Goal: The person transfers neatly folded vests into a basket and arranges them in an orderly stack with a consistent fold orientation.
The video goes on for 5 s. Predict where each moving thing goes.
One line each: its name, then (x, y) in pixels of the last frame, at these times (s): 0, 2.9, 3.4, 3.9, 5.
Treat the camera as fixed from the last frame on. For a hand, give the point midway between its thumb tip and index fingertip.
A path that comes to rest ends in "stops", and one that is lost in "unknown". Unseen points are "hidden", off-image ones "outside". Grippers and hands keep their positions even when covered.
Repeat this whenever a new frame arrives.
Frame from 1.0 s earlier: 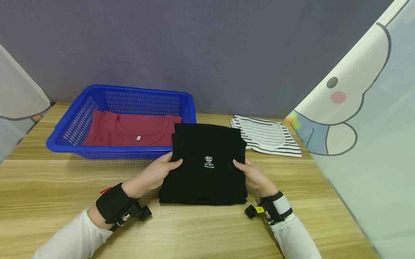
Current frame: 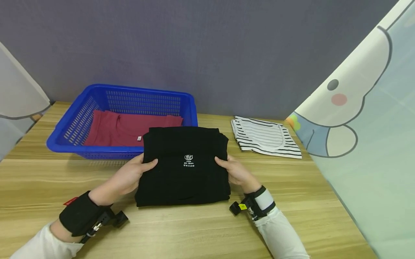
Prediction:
folded black vest: (185, 166) (164, 167) (159, 159) (148, 134) hidden
left hand: (156, 155) (134, 152) (125, 142) (105, 117) unknown
right hand: (211, 158) (193, 151) (189, 145) (181, 121) unknown

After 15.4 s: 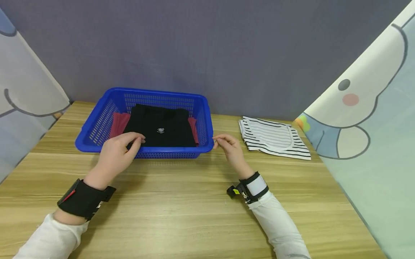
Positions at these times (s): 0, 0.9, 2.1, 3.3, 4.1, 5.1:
left hand: (138, 140) (178, 162) (235, 169) (227, 138) (243, 140) unknown
right hand: (215, 140) (256, 142) (256, 145) (268, 141) (285, 137) (293, 145)

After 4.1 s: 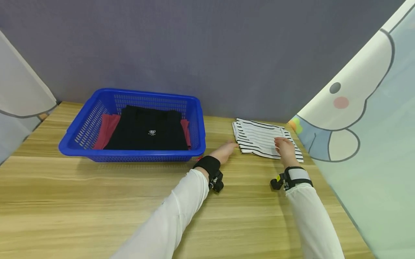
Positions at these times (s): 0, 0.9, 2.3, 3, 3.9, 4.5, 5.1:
folded white vest with black stripes: (267, 140) (264, 140) (263, 142) (263, 145) (261, 149) stops
right hand: (279, 139) (287, 148) (289, 150) (285, 151) (285, 152) (282, 153) (282, 150)

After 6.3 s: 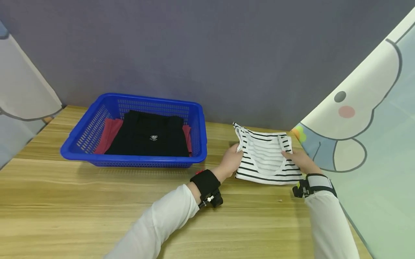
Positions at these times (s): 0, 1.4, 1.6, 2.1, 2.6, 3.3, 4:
folded white vest with black stripes: (266, 156) (251, 155) (246, 154) (224, 157) (211, 164) (196, 172) (187, 177)
left hand: (242, 147) (227, 149) (220, 147) (194, 152) (179, 160) (160, 169) (147, 175)
right hand: (285, 152) (275, 154) (272, 152) (255, 153) (243, 157) (229, 163) (221, 165)

